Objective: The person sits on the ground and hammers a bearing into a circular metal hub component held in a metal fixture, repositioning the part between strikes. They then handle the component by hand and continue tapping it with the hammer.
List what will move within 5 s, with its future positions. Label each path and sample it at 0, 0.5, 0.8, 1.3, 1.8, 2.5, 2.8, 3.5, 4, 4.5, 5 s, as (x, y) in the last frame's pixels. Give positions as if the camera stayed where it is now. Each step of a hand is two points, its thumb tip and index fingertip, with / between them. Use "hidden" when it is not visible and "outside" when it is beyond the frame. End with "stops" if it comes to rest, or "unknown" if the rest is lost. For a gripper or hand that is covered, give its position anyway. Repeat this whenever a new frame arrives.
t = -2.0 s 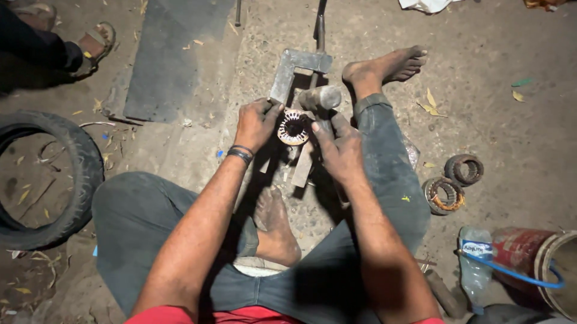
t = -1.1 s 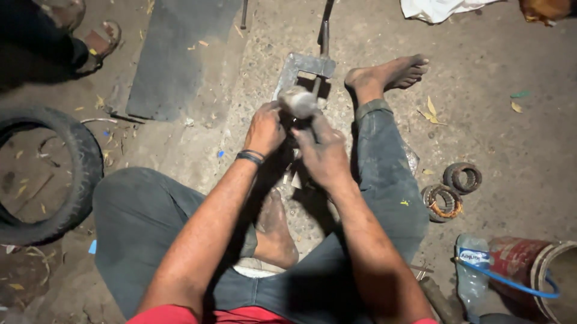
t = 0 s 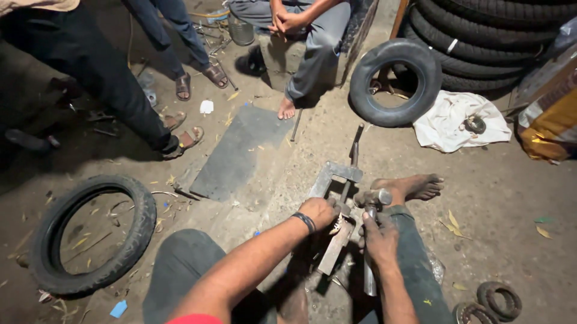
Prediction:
metal hammer: (372, 202) (375, 207) (377, 204) (367, 203) (351, 199) (375, 203) (370, 203) (346, 197) (366, 203) (362, 203) (348, 202)
left hand: (337, 210)/(337, 207) (313, 197)/(311, 202) (317, 205)/(319, 203) (330, 212)/(333, 205) (325, 211)/(329, 203) (315, 200)/(317, 199) (322, 203)/(321, 200) (321, 213)/(324, 207) (317, 200)/(317, 195) (316, 202)/(316, 199) (320, 215)/(322, 205)
right hand: (364, 216)/(365, 218) (368, 223)/(367, 221) (366, 220)/(365, 221) (359, 222)/(367, 219) (345, 222)/(354, 214) (366, 221)/(365, 224) (361, 222)/(366, 226) (341, 219)/(349, 212) (358, 222)/(361, 221) (356, 221)/(359, 223) (344, 223)/(352, 221)

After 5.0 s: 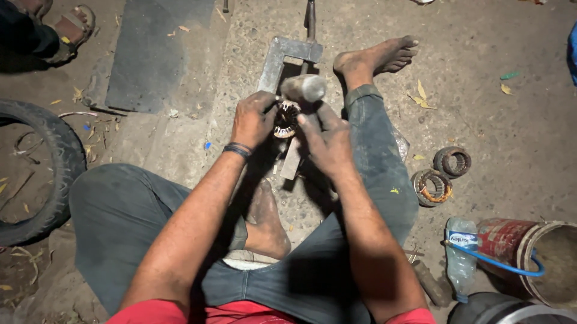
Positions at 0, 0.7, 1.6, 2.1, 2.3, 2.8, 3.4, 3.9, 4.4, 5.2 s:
metal hammer: (304, 91) (307, 94) (325, 88) (328, 89) (327, 90) (329, 91) (327, 95) (320, 92) (290, 90) (329, 85)
left hand: (275, 110)/(276, 99) (273, 115)/(277, 104) (274, 98)/(265, 96) (291, 134)/(262, 105) (283, 137)/(270, 106) (262, 88)/(262, 88) (278, 95)/(274, 87) (284, 106)/(284, 96) (268, 110)/(273, 102) (264, 101)/(262, 97)
right hand: (301, 118)/(311, 113) (304, 118)/(313, 116) (318, 112)/(325, 107) (319, 112)/(320, 110) (318, 111)/(322, 107) (319, 111)/(319, 107) (320, 113)/(323, 105) (316, 113)/(329, 104) (291, 122)/(297, 103) (322, 112)/(328, 114)

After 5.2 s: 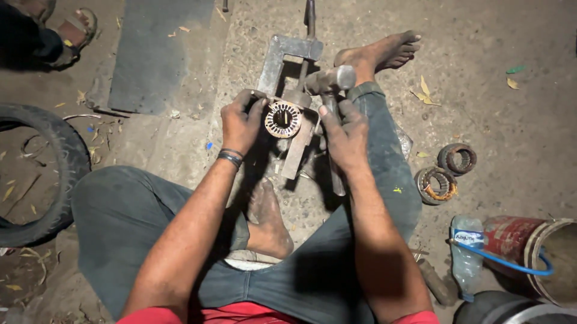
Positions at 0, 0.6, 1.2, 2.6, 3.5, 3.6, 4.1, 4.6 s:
metal hammer: (329, 84) (290, 93) (301, 83) (315, 85) (310, 89) (299, 92) (302, 91) (323, 85)
thin metal punch: (270, 100) (274, 100) (278, 101) (273, 109) (266, 113) (270, 112) (268, 100) (274, 100)
left hand: (264, 101)/(262, 97) (269, 108)/(270, 100) (274, 107)/(274, 100) (269, 114)/(268, 105) (264, 115)/(263, 108) (266, 118)/(265, 110) (264, 104)/(264, 99) (269, 101)/(270, 94)
right hand: (322, 111)/(329, 113) (289, 118)/(300, 96) (295, 112)/(301, 98) (309, 112)/(315, 103) (305, 117)/(315, 109) (299, 121)/(309, 111) (301, 119)/(311, 113) (315, 112)/(321, 107)

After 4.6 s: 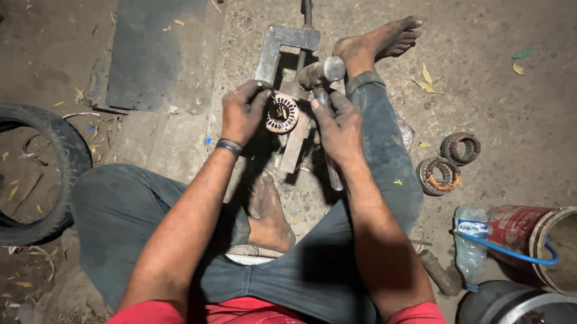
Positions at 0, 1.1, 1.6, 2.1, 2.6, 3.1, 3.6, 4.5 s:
metal hammer: (321, 76) (321, 75) (324, 72) (337, 68) (358, 76) (428, 100) (440, 102) (398, 89)
small stator with white slots: (280, 112) (285, 114) (284, 113) (276, 112) (277, 124) (339, 91) hidden hidden
thin metal punch: (271, 93) (288, 97) (281, 88) hidden hidden hidden hidden hidden
left hand: (267, 94)/(267, 87) (283, 102)/(283, 94) (276, 92)/(278, 87) (278, 136)/(278, 116) (272, 118)/(269, 124) (348, 79)/(348, 80) unknown
right hand: (314, 103)/(319, 99) (314, 104)/(324, 97) (318, 104)/(328, 103) (325, 98)/(327, 96) (340, 89)/(339, 90) (415, 96)/(407, 99) (431, 100)/(421, 106) (391, 85)/(377, 93)

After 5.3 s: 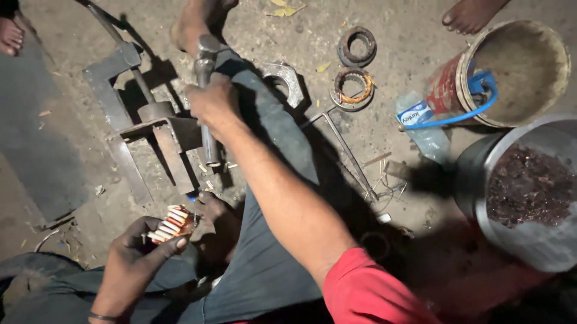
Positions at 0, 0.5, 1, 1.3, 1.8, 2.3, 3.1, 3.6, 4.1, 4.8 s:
metal hammer: (206, 59) (198, 113) (226, 124) (213, 126) (215, 137) stops
small stator with white slots: (173, 228) (181, 241) (204, 219) (194, 219) (201, 196) (146, 193) (204, 127) hidden hidden outside
left hand: (179, 241)/(176, 232) (179, 249)/(177, 245) (204, 233)/(197, 227) (184, 235)/(181, 229) (188, 229)/(184, 215) (158, 239)/(140, 221) (155, 234)/(157, 225) (220, 233)/(216, 221) (224, 237)/(223, 219) (235, 234)/(236, 219)
right hand: (186, 88)/(197, 92) (195, 132)/(200, 117) (217, 150)/(221, 143) (205, 149)/(209, 137) (182, 198)/(174, 185) (133, 209)/(150, 191) (230, 160)/(238, 132) (365, 176)/(378, 170) (338, 124)/(348, 112) (349, 102)/(349, 98)

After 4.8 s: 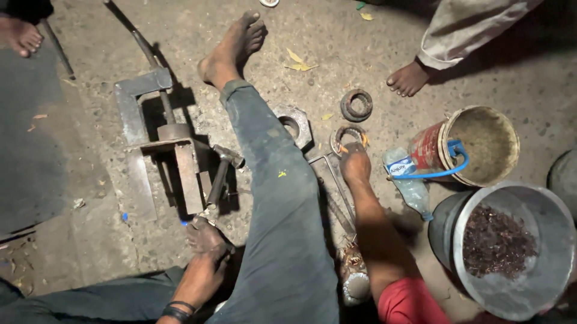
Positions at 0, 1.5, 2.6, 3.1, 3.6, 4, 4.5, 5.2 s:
metal hammer: (226, 159) (226, 159) (226, 159) (226, 159) (226, 159) (226, 159) (230, 161) (235, 148)
large stator with orange windings: (349, 140) (341, 177) (188, 210) (151, 195) (160, 180) (164, 171) stops
left hand: (222, 265)/(225, 249) (229, 248)/(236, 234) (218, 241)/(173, 193) (181, 214)/(119, 172) (186, 205)/(142, 149) (171, 193)/(160, 137) (157, 172)/(134, 155) (181, 188)/(133, 161)
right hand: (344, 149)/(344, 146) (355, 169)/(355, 175) (227, 193)/(226, 202) (248, 159)/(241, 160) (247, 158)/(239, 164) (239, 160)/(237, 167) (229, 170)/(241, 166) (224, 155)/(235, 162)

